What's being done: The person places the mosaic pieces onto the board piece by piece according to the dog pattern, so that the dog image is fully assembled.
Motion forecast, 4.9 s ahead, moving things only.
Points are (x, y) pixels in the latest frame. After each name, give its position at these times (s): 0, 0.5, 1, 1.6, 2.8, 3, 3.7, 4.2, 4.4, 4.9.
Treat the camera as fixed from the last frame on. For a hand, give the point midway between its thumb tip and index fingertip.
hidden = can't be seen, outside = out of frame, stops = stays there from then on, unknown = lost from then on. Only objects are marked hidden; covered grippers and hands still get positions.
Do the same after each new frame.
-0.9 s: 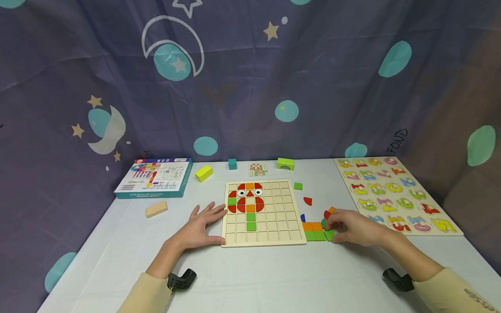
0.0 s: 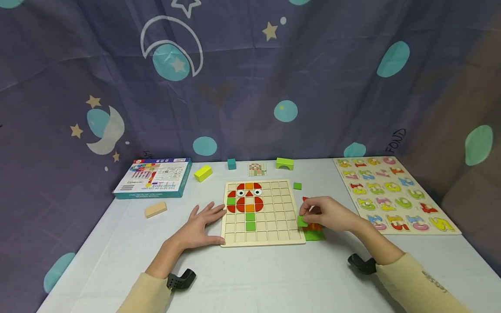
light green square tile: (302, 222) (265, 225) (251, 233) stops
right hand: (309, 221) (272, 224) (256, 232) (258, 237) (313, 211) (321, 215) (320, 228) (320, 232) (321, 231) (315, 218)

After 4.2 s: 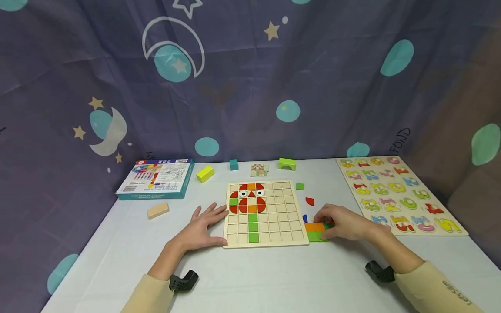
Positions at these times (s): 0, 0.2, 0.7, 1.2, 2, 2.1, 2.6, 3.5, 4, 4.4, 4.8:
orange square tile: (319, 227) (320, 227) (314, 222) (285, 214) (263, 217) stops
right hand: (324, 233) (324, 232) (318, 218) (292, 211) (269, 216) (268, 217) (282, 214) (318, 230) (315, 232) (315, 228) (312, 218)

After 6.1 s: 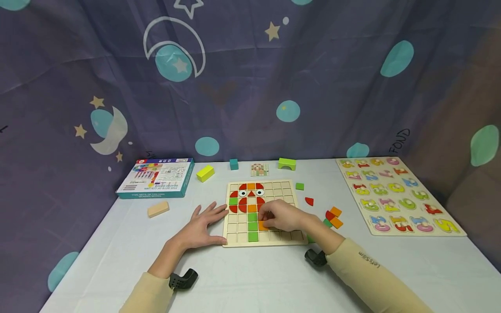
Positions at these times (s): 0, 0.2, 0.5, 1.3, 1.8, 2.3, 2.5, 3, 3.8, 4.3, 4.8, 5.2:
orange square tile: (336, 212) (336, 212) (336, 212) (336, 212) (336, 212) (336, 212) (335, 211) (336, 211) (332, 205) (305, 204) (283, 207) (273, 213)
right hand: (268, 225) (267, 226) (271, 224) (308, 211) (331, 208) (341, 211) (341, 211) (341, 213) (338, 204) (311, 204) (290, 206) (280, 211)

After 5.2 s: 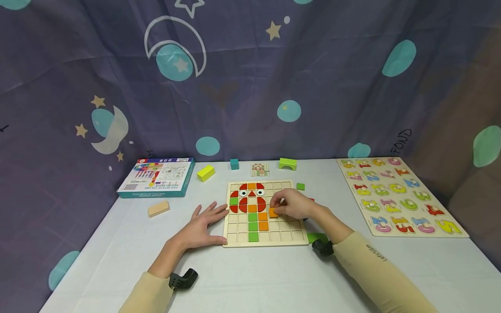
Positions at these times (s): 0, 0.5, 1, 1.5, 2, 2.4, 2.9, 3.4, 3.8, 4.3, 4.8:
orange square tile: (338, 223) (338, 223) (338, 223) (338, 223) (338, 223) (336, 222) (335, 222) (335, 221) (339, 221) (316, 214) (286, 217)
right hand: (280, 211) (279, 216) (290, 208) (318, 208) (341, 218) (341, 223) (340, 224) (340, 223) (343, 220) (322, 213) (292, 216)

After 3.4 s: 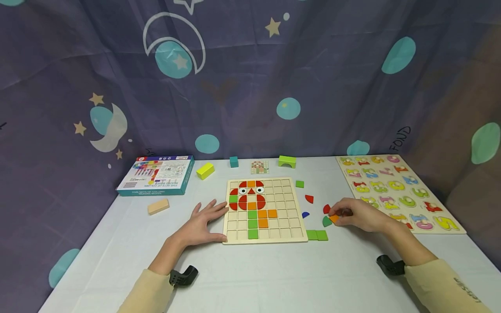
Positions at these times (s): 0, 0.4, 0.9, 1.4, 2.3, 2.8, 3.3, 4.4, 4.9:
orange square tile: (334, 218) (338, 218) (316, 212) (285, 214) (273, 223) stops
right hand: (339, 221) (342, 217) (321, 210) (291, 213) (279, 223) (286, 213) (305, 199) (314, 189) (320, 196)

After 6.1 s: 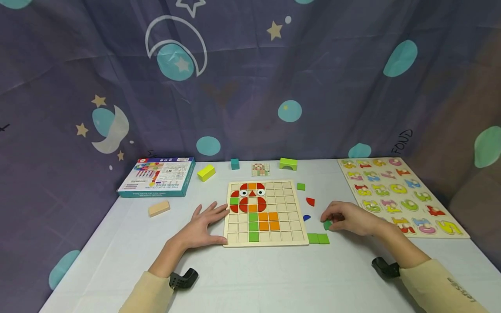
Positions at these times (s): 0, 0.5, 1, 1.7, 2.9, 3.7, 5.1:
teal quarter-circle tile: (327, 224) (328, 224) (320, 218) (295, 213) (282, 216) stops
right hand: (332, 227) (334, 227) (325, 218) (303, 212) (289, 217) (295, 212) (328, 240)

